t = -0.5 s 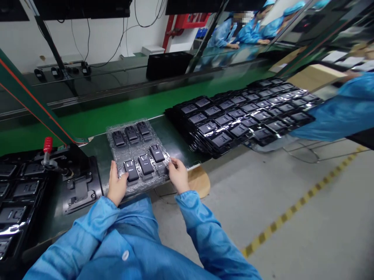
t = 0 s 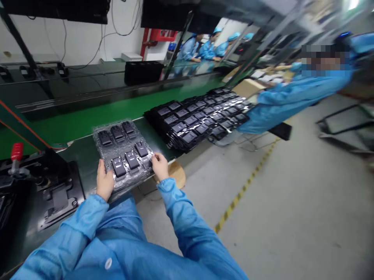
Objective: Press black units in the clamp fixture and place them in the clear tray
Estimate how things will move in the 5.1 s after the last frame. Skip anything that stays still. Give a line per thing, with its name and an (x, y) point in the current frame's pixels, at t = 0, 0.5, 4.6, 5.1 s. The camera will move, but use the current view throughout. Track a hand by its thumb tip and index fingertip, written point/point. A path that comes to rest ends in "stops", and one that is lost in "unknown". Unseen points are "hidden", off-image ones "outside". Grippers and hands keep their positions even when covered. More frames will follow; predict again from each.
left hand: (108, 170)/(101, 159) (103, 199)/(104, 190) outside outside
right hand: (153, 156)/(152, 154) (167, 165)/(163, 163) unknown

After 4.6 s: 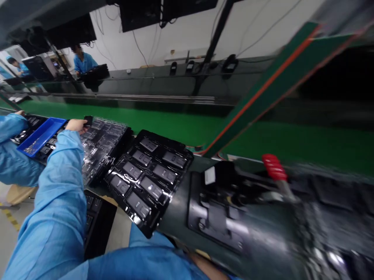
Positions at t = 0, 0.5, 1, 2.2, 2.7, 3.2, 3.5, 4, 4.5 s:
black rectangular unit: (88, 121) (98, 142) (182, 234) (220, 222) (221, 227) (241, 241) stops
red-handled clamp lever: (273, 167) (273, 167) (273, 167) (273, 167) (273, 167) (273, 167) (278, 168) outside (301, 278)
left hand: (87, 116)/(87, 118) (99, 144)/(94, 143) (187, 238)/(172, 223) (217, 225)/(209, 221) (215, 229)/(207, 220) outside outside outside outside

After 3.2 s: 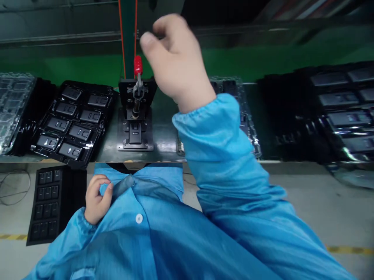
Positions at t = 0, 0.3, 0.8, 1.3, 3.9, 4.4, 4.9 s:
red-handled clamp lever: (138, 65) (140, 66) (145, 108) (139, 126) (132, 131) (139, 127) (141, 65)
left hand: (112, 185)/(110, 184) (98, 180)/(98, 180) (88, 125)/(81, 125) (164, 128)/(166, 121) (138, 136)/(157, 127) (150, 135)/(160, 129) unknown
right hand: (144, 40)/(150, 35) (126, 54)/(136, 57) (127, 90)/(139, 119) (117, 135)/(117, 136) (106, 143)/(112, 136) (113, 141)/(117, 134) (136, 41)/(114, 65)

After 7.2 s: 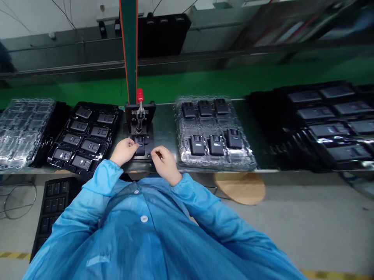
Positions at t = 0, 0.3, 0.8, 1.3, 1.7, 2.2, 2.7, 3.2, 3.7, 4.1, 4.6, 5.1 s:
black rectangular unit: (140, 146) (133, 152) (110, 164) (126, 165) (132, 169) (172, 188) (313, 243) (336, 251) (308, 210) (285, 168) (280, 154) (279, 138)
clear plastic tray: (25, 132) (25, 132) (25, 132) (30, 133) (17, 138) (69, 150) (150, 168) (218, 138) (223, 135) (217, 134) (209, 133) (212, 133)
left hand: (139, 145)/(135, 148) (131, 151)/(128, 155) (65, 155)/(65, 155) (1, 158)/(6, 161) outside unknown
right hand: (153, 153)/(152, 156) (139, 154)/(142, 153) (114, 161)/(123, 164) (130, 162)/(135, 165) (134, 167)/(140, 168) (179, 185)/(176, 182) (318, 242)/(300, 225) (343, 254)/(325, 238) (315, 212)/(302, 207) (291, 170)/(288, 172) (287, 156)/(284, 160) (285, 138)/(286, 146)

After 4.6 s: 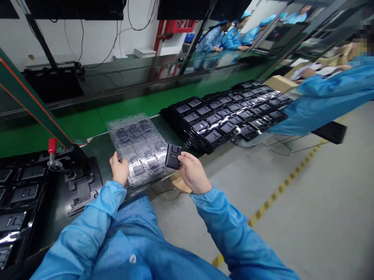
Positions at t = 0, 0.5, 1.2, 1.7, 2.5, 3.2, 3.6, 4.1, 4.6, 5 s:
black rectangular unit: (173, 156) (169, 145) (147, 124) (147, 125) (142, 123) stops
black plastic tray: (20, 206) (20, 206) (20, 206) (20, 206) (20, 206) (20, 206) (11, 205) (1, 210) outside outside
left hand: (125, 158)/(118, 151) (127, 158)/(122, 150) (127, 159)/(122, 150) (127, 159)/(121, 151) (125, 186)/(124, 179) (0, 278)/outside (23, 255)/(12, 234) (1, 248)/(6, 228) (1, 248)/(11, 224) (5, 243)/(14, 223)
right hand: (176, 156)/(178, 158) (171, 144)/(176, 149) (149, 121)/(150, 124) (151, 130)/(147, 125) (142, 135)/(141, 133) (57, 228)/(57, 215) (36, 216)/(42, 197) (37, 206)/(43, 193) (48, 221)/(52, 208) (56, 230)/(58, 227)

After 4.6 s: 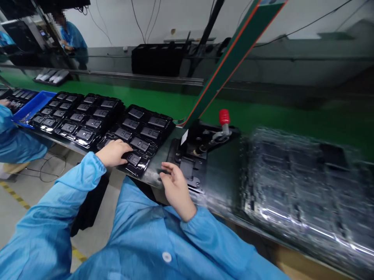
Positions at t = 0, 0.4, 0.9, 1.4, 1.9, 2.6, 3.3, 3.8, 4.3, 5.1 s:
red-handled clamp lever: (224, 117) (224, 117) (224, 117) (224, 117) (224, 117) (224, 117) (224, 117) (224, 117) (229, 111) (225, 165)
black rectangular unit: (133, 159) (136, 158) (148, 160) (186, 177) (195, 174) (192, 172) (190, 172) (191, 170) (190, 168) hidden
left hand: (125, 160)/(133, 151) (128, 160)/(135, 152) (138, 163)/(140, 153) (175, 179)/(171, 172) (183, 180)/(182, 169) (191, 180)/(183, 166) (188, 180)/(183, 166) (184, 178)/(183, 168) (181, 180)/(183, 170) (287, 170)/(281, 162)
right hand: (161, 172)/(162, 164) (169, 185)/(166, 183) (166, 194)/(162, 189) (175, 198)/(176, 176) (191, 185)/(187, 171) (196, 178)/(188, 167) (196, 179)/(187, 168) (239, 165)/(232, 155) (222, 98)/(219, 103) (237, 169)/(217, 175)

